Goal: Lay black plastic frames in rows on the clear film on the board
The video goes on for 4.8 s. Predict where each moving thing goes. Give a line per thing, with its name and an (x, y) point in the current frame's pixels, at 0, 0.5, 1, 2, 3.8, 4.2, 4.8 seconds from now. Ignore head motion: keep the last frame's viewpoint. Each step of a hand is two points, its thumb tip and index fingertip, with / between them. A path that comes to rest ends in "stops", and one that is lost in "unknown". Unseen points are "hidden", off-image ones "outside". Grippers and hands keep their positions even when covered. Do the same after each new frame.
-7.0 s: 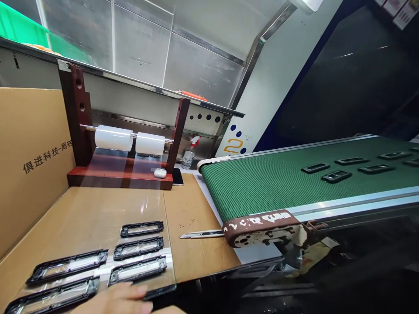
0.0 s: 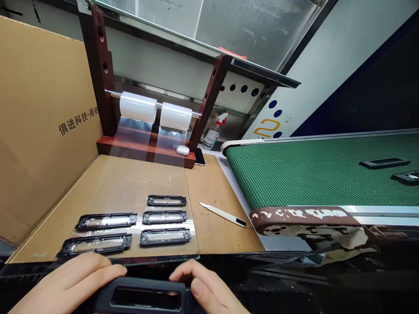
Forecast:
black plastic frame: (143, 297) (119, 282) (98, 269) (109, 203) hidden (116, 191) (115, 197)

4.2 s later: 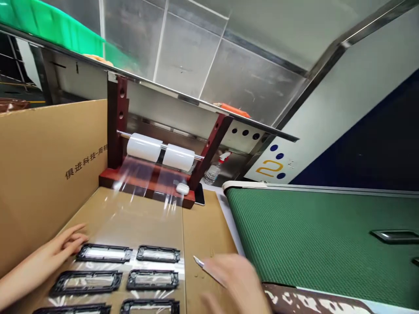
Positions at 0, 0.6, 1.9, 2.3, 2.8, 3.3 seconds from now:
right hand: (216, 278)/(214, 256) (125, 263)/(128, 248) (123, 260)/(124, 246) (125, 258)/(126, 244) (121, 259)/(123, 246) (121, 258)/(123, 246)

